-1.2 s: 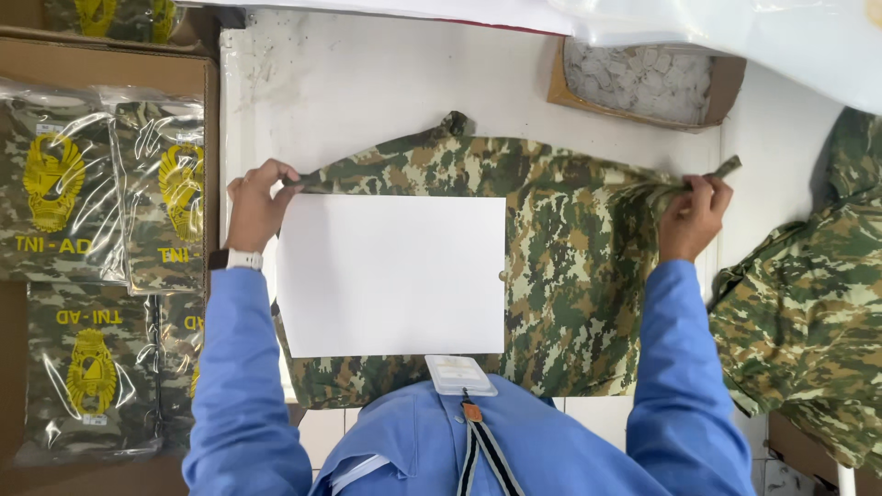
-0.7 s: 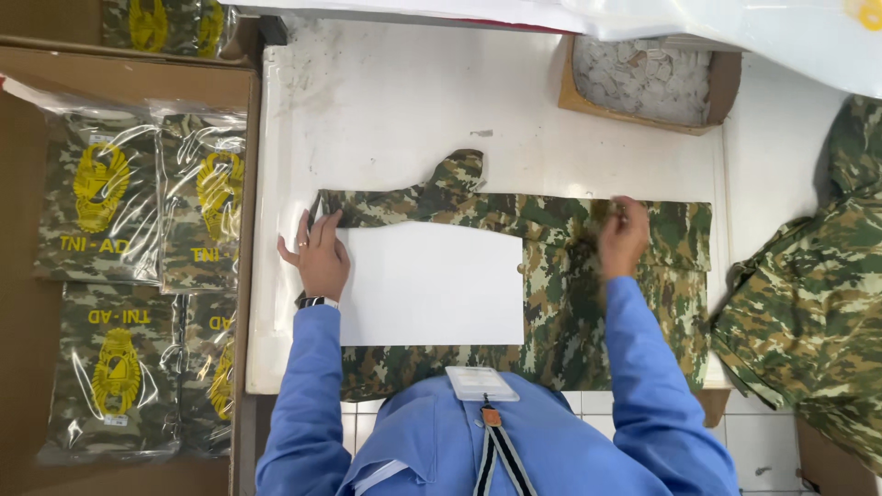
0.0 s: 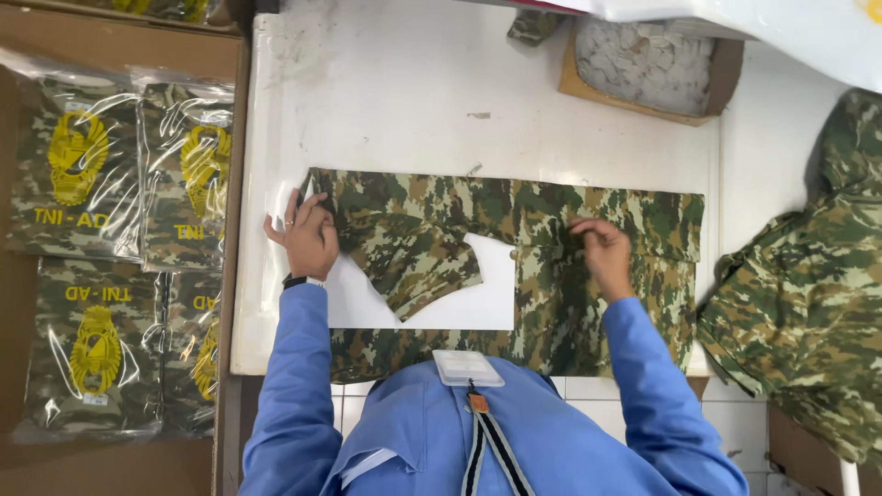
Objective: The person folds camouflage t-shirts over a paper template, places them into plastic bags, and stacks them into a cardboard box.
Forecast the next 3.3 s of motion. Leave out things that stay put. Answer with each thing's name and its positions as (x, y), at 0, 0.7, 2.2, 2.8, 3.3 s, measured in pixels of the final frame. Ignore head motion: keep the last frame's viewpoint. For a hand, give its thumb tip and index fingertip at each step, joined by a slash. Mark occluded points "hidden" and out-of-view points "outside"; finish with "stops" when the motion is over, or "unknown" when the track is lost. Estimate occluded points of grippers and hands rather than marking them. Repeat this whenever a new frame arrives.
camouflage t-shirt: (531, 269) (528, 272) (529, 295) (523, 259) (495, 244)
left hand: (326, 223)/(329, 227) (333, 224)/(333, 213) (340, 388)/(348, 384) (363, 233)/(379, 236) (334, 279)/(317, 271)
right hand: (590, 238)/(575, 237) (541, 219)/(543, 214) (712, 381)/(740, 357) (667, 248)/(702, 242) (392, 209)/(399, 181)

